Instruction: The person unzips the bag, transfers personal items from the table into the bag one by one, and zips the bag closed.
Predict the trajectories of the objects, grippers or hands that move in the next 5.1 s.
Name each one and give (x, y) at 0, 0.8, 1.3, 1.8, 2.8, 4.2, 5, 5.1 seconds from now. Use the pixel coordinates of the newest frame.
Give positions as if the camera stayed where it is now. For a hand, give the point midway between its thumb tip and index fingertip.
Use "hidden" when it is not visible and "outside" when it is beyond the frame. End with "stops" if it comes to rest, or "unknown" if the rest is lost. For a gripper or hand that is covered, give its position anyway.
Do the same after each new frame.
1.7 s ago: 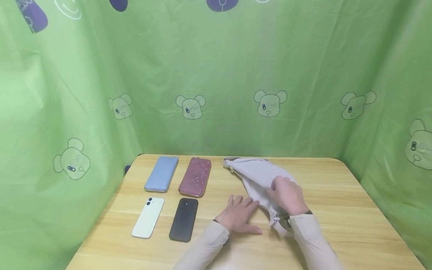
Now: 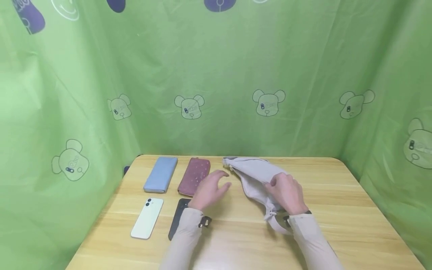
maroon zip wallet: (194, 175) (194, 175) (197, 177) (197, 177) (201, 175) (221, 184) (237, 188) (239, 187)
left hand: (240, 178) (196, 170) (198, 181) (199, 182) (204, 176) (221, 181) (237, 185) (238, 185)

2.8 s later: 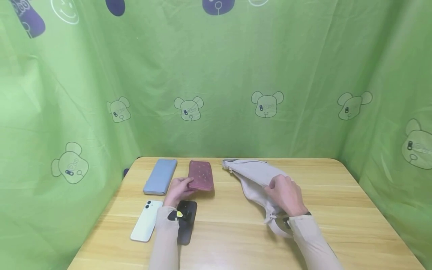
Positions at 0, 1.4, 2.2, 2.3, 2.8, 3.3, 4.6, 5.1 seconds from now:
maroon zip wallet: (200, 176) (221, 186) (236, 189) (238, 188) (245, 187) (246, 190) (248, 192) (246, 189)
left hand: (204, 178) (220, 183) (236, 187) (238, 187) (245, 187) (248, 190) (259, 194) (260, 193)
right hand: (283, 191) (278, 189) (277, 190) (277, 190) (275, 191) (271, 193) (271, 192) (266, 191)

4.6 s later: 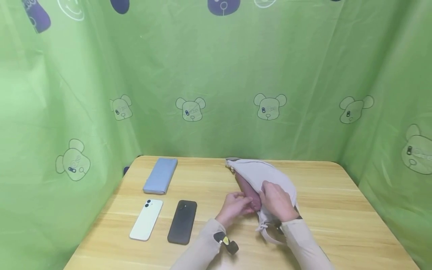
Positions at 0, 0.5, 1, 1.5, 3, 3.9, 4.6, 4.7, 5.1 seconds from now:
maroon zip wallet: (249, 193) (247, 190) (248, 193) (251, 194) (258, 192) stops
left hand: (260, 195) (261, 194) (260, 196) (261, 195) (259, 193) (263, 193) (220, 169) (209, 165) (169, 162)
right hand: (272, 193) (267, 192) (267, 194) (269, 193) (271, 184) (272, 183) (277, 183) stops

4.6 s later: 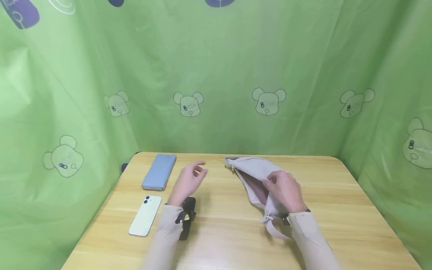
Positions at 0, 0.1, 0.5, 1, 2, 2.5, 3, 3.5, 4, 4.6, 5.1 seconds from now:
light blue wallet: (159, 172) (159, 172) (159, 172) (159, 172) (160, 173) (163, 173) (166, 171) (172, 168) (180, 165) (196, 166) (205, 168)
left hand: (218, 166) (207, 161) (167, 159) (159, 174) (165, 180) (168, 179) (170, 176) (175, 173) (184, 170) (196, 169) (205, 171)

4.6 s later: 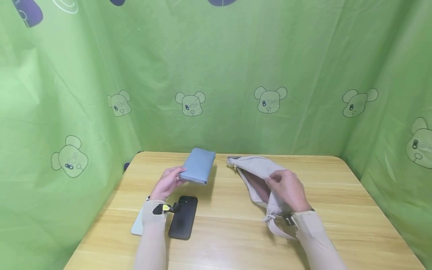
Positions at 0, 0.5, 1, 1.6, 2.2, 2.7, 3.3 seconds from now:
light blue wallet: (198, 166) (207, 168) (219, 178) (231, 184) (241, 183) (247, 182) (248, 182)
left hand: (198, 168) (207, 171) (217, 177) (229, 183) (240, 185) (246, 184) (250, 184)

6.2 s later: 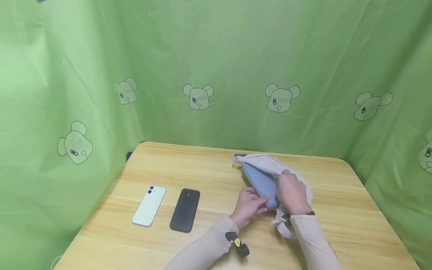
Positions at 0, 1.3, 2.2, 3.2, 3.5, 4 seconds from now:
left hand: (273, 193) (271, 185) (272, 186) (273, 187) (270, 189) (254, 186)
right hand: (290, 186) (278, 179) (278, 180) (281, 179) stops

